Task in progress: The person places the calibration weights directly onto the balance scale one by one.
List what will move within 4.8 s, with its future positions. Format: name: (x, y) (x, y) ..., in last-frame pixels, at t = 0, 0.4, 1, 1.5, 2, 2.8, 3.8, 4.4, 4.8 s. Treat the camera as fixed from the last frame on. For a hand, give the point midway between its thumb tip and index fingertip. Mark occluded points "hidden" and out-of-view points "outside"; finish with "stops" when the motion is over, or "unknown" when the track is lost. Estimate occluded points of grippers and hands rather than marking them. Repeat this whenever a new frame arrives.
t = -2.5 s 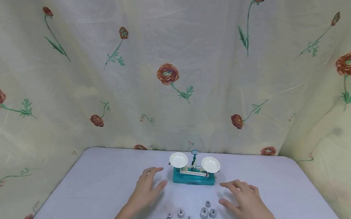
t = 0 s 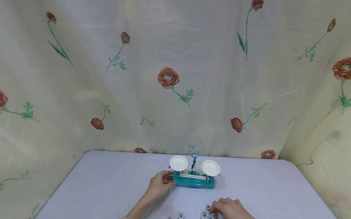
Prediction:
medium silver calibration weight: (213, 216) (212, 216) (212, 214) (211, 210) (211, 202) (210, 177) (209, 169) stops
right hand: (212, 212) (211, 210) (210, 208) (210, 205) (210, 198) (210, 174) (210, 167) stops

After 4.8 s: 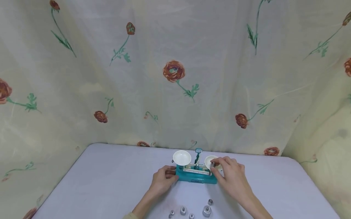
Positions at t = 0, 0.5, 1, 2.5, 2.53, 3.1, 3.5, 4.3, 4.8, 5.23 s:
right hand: (213, 163) (214, 162) (214, 162) (213, 160) (214, 160) (217, 162) (218, 165) (211, 181) (211, 195) (211, 198)

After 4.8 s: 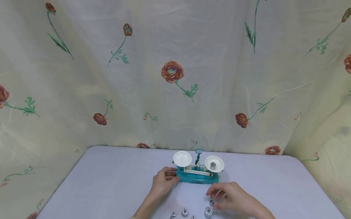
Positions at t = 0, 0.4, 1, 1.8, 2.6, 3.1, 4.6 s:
small silver calibration weight: (212, 203) (212, 203) (212, 203) (212, 203) (212, 197) (212, 190) (221, 166)
right hand: (212, 196) (212, 199) (211, 199) (212, 200) (211, 194) (211, 187) (221, 163)

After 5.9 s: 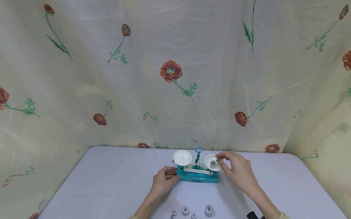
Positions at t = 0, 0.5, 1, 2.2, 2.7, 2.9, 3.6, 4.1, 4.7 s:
right hand: (219, 156) (218, 156) (218, 157) (221, 158) (221, 159) (222, 160) (218, 169) (215, 179) (213, 188)

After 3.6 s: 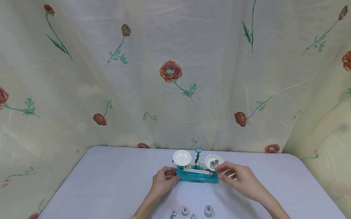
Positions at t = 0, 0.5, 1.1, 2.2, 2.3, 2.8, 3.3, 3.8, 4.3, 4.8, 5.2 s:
right hand: (218, 169) (215, 180) (213, 188) (212, 200) (212, 200) (212, 202) (209, 204) stops

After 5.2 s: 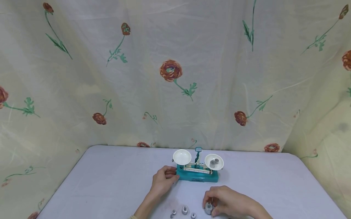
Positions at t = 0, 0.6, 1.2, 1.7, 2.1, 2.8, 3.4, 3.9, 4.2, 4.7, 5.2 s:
large silver calibration weight: (208, 209) (210, 200) (211, 189) (214, 178) (216, 172) (220, 163) (219, 163) stops
right hand: (209, 203) (209, 196) (210, 186) (212, 174) (216, 168) (219, 161) (219, 161) (219, 160) stops

